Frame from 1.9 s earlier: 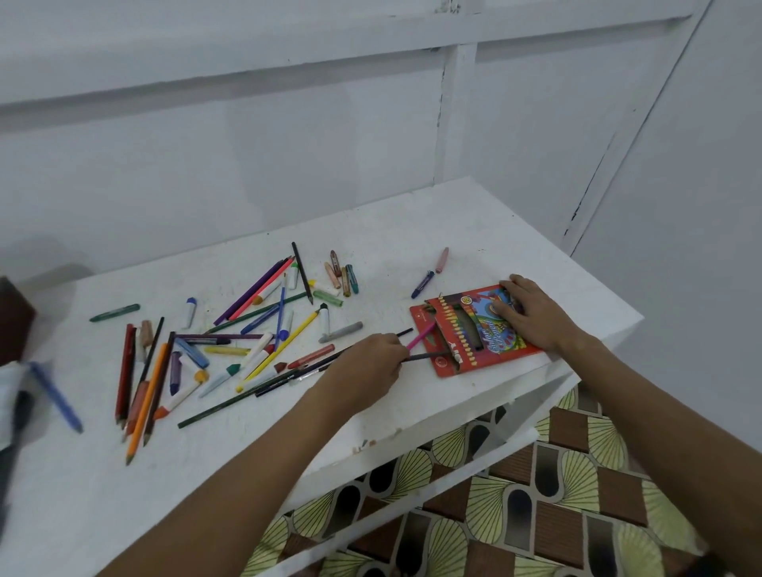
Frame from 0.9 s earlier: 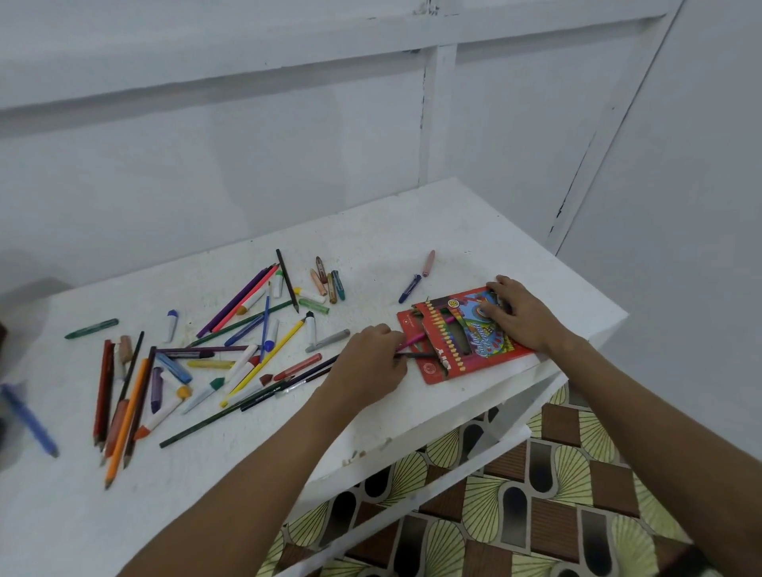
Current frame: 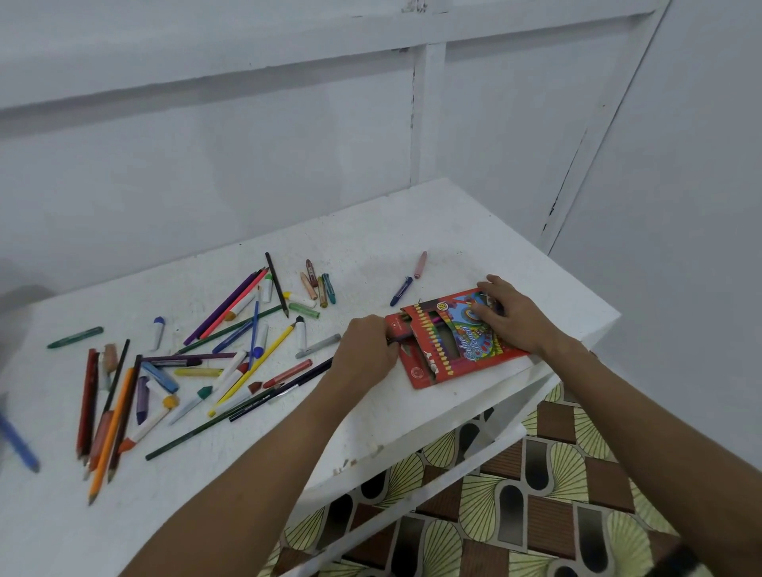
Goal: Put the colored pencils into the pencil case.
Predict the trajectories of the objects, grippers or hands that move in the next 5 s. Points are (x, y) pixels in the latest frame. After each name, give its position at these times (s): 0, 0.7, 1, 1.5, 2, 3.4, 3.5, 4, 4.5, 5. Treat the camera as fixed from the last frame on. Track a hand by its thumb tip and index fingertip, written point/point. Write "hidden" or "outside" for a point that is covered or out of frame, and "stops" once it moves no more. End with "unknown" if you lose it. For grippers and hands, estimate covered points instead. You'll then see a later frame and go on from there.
red colored pencil box: (455, 338) (454, 338) (453, 338) (452, 336) (449, 341) (405, 351) stops
dark green and black pencil pair: (244, 408) (244, 408) (244, 408) (244, 408) (257, 407) (249, 363) (239, 341) (298, 357) (269, 347) (292, 359)
left hand: (396, 335)/(392, 336) (408, 321)/(404, 324) (403, 319)/(395, 325) (339, 328)/(346, 322) (261, 372)/(267, 355) (240, 357)/(243, 349) (249, 335)/(251, 328) (330, 332)/(331, 325) (302, 310)/(298, 304) (305, 346)/(306, 349)
right hand: (473, 305)/(479, 283) (474, 303)/(479, 286) (471, 305)/(479, 284) (471, 310)/(480, 285) (468, 316)/(477, 290) (423, 323)/(431, 299) (415, 324)/(422, 303) (341, 302)/(336, 312) (327, 339)/(322, 353) (351, 335)/(340, 326)

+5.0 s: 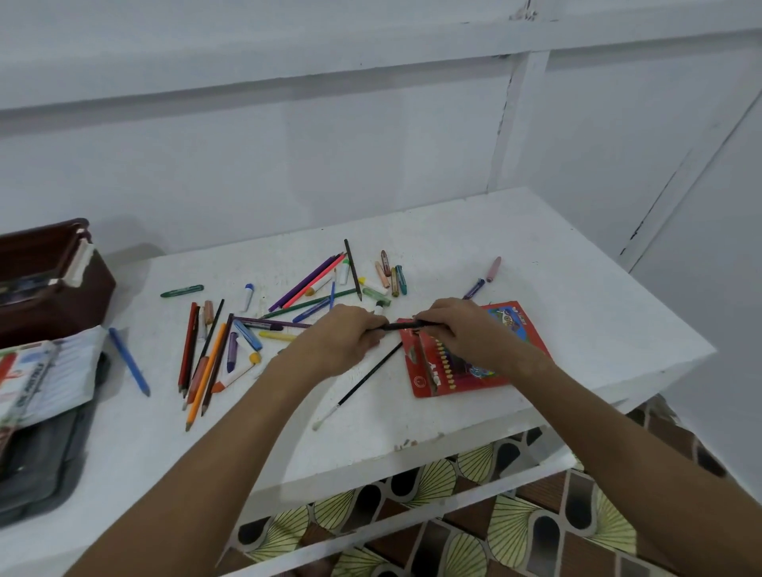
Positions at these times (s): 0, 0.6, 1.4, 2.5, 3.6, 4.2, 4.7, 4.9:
red colored pencil box: (472, 350) (479, 351) (483, 352) (490, 352) (488, 350) (485, 350) (481, 345) (478, 344)
dark green and black pencil pair: (402, 325) (394, 360) (430, 363) (437, 350) hidden hidden hidden hidden
left hand: (383, 327)/(381, 331) (342, 387)/(359, 362) (418, 354)/(427, 347) (440, 351)/(424, 345) (443, 336)/(427, 338) (391, 309)/(394, 300) (286, 291)/(284, 287) (287, 297)/(287, 296)
right hand: (425, 324)/(414, 314) (469, 404)/(450, 317) (461, 354)/(459, 316) (471, 338)/(465, 313) (475, 333)/(469, 311) (472, 334)/(467, 311) (467, 332)/(463, 307) (464, 331)/(461, 306)

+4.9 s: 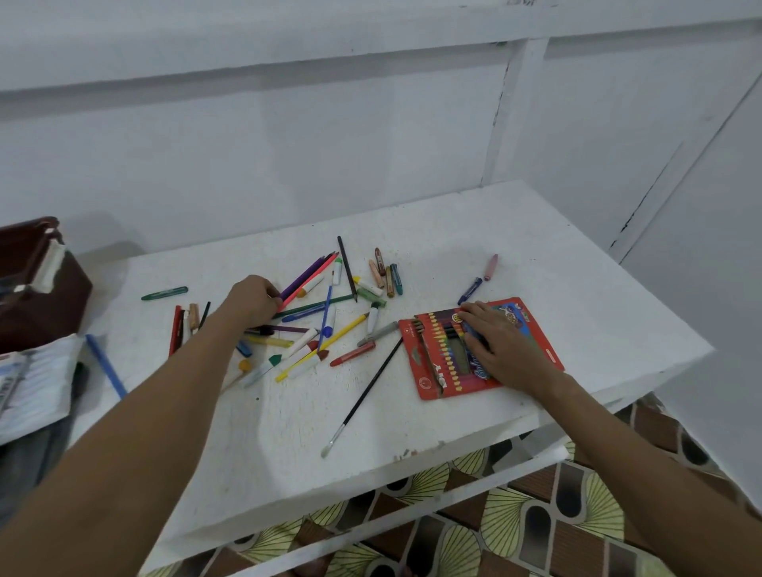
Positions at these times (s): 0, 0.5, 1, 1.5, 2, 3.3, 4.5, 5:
two purple pencils: (298, 282) (276, 284) (399, 351) (418, 346) (417, 355) (438, 351) hidden hidden
left hand: (278, 298)/(277, 297) (255, 299)/(257, 306) (404, 375)/(396, 367) (381, 337)/(396, 312) (391, 316)/(404, 318) (434, 353)/(434, 344) (434, 355)/(422, 348) (439, 348)/(429, 348)

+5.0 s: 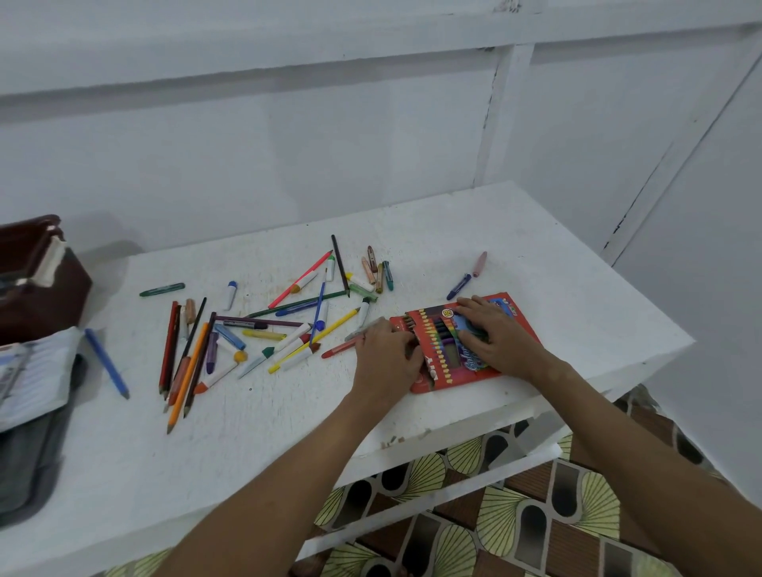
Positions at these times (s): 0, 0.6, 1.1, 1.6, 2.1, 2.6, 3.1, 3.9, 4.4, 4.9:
neon red pencil: (301, 280) (301, 280) (301, 280) (309, 244) (321, 264) (322, 239) (370, 338) (380, 347) (369, 347) (389, 358)
dark brown pencil: (341, 265) (341, 265) (341, 265) (341, 265) (341, 264) (333, 242) (363, 328) (370, 338) (370, 336) (395, 345)
left hand: (427, 340)/(418, 341) (420, 330)/(408, 335) (311, 254)/(309, 243) (318, 248)/(313, 245) (332, 269)/(337, 277) (333, 243)/(341, 240) (347, 323)/(351, 327) (355, 346)/(358, 339) (346, 343)/(346, 336) (395, 358)/(386, 329)

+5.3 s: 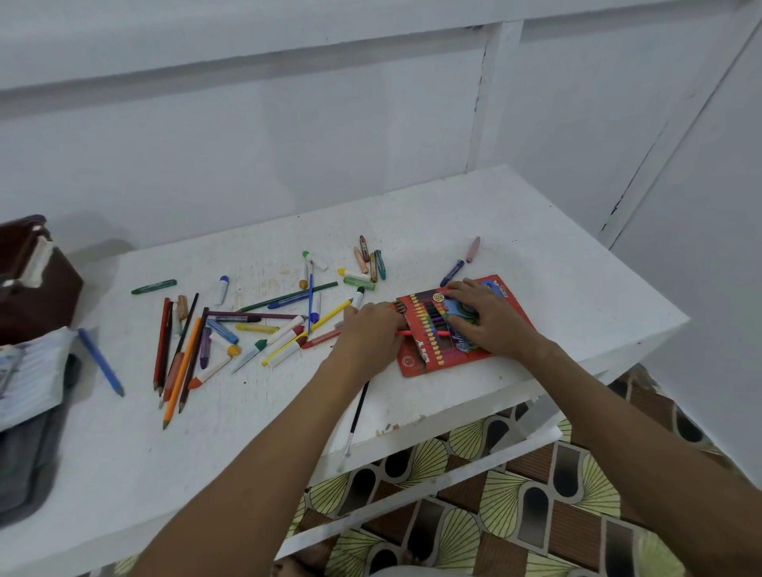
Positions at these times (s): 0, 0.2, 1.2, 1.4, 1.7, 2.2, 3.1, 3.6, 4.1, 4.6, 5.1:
red colored pencil box: (458, 325) (458, 325) (457, 322) (458, 323) (458, 322) (457, 321) (453, 321) (437, 319) (420, 320) stops
neon red pencil: (411, 333) (438, 337) (434, 321) stops
black paintbrush: (361, 402) (361, 402) (361, 402) (361, 402) (361, 402) (361, 402) (332, 397) (317, 395) (287, 358) stops
left hand: (405, 324)/(407, 323) (419, 335)/(421, 324) (418, 322)/(419, 317) (404, 327)/(397, 313) (399, 320)/(395, 323) (406, 320)/(405, 320) (414, 319)/(408, 320) (336, 359)/(334, 357) (263, 303)/(264, 297) (274, 314)/(274, 297) (254, 301)/(259, 295)
right hand: (445, 315)/(445, 287) (446, 314)/(446, 287) (456, 309)/(454, 290) (458, 308)/(456, 291) (460, 308)/(458, 288) (460, 307)/(457, 285) (451, 310)/(450, 287) (434, 310)/(433, 284) (414, 316)/(416, 285) stops

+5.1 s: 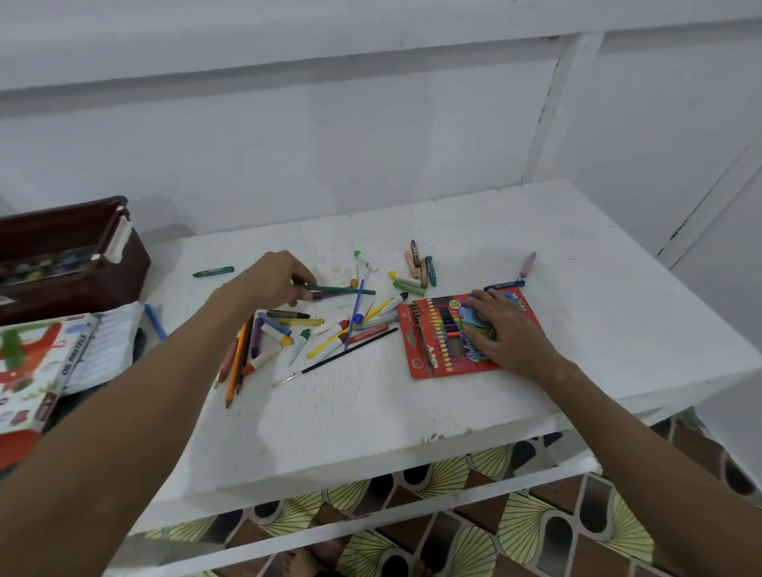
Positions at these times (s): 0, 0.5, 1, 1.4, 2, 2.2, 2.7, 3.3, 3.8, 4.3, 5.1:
green and maroon pencil pair: (324, 290) (381, 269) (409, 313) (428, 312) (390, 359) (399, 358) (437, 357) (452, 353) hidden hidden hidden
left hand: (309, 296)/(313, 290) (364, 283)/(369, 287) (394, 325)/(391, 339) (399, 306)/(402, 299) (349, 352)/(359, 343) (360, 353)/(362, 350) (430, 357)/(426, 333) (447, 351)/(437, 353) (450, 348)/(448, 341) (446, 340)/(447, 335) (350, 318)/(352, 317)
right hand: (463, 326)/(467, 295) (463, 327)/(467, 295) (469, 320)/(468, 298) (458, 341)/(472, 294) (481, 332)/(487, 298) (482, 328)/(487, 298) (482, 329)/(488, 297) (483, 326)/(487, 296) (483, 326)/(487, 296) (481, 327)/(486, 297) (454, 335)/(457, 297)

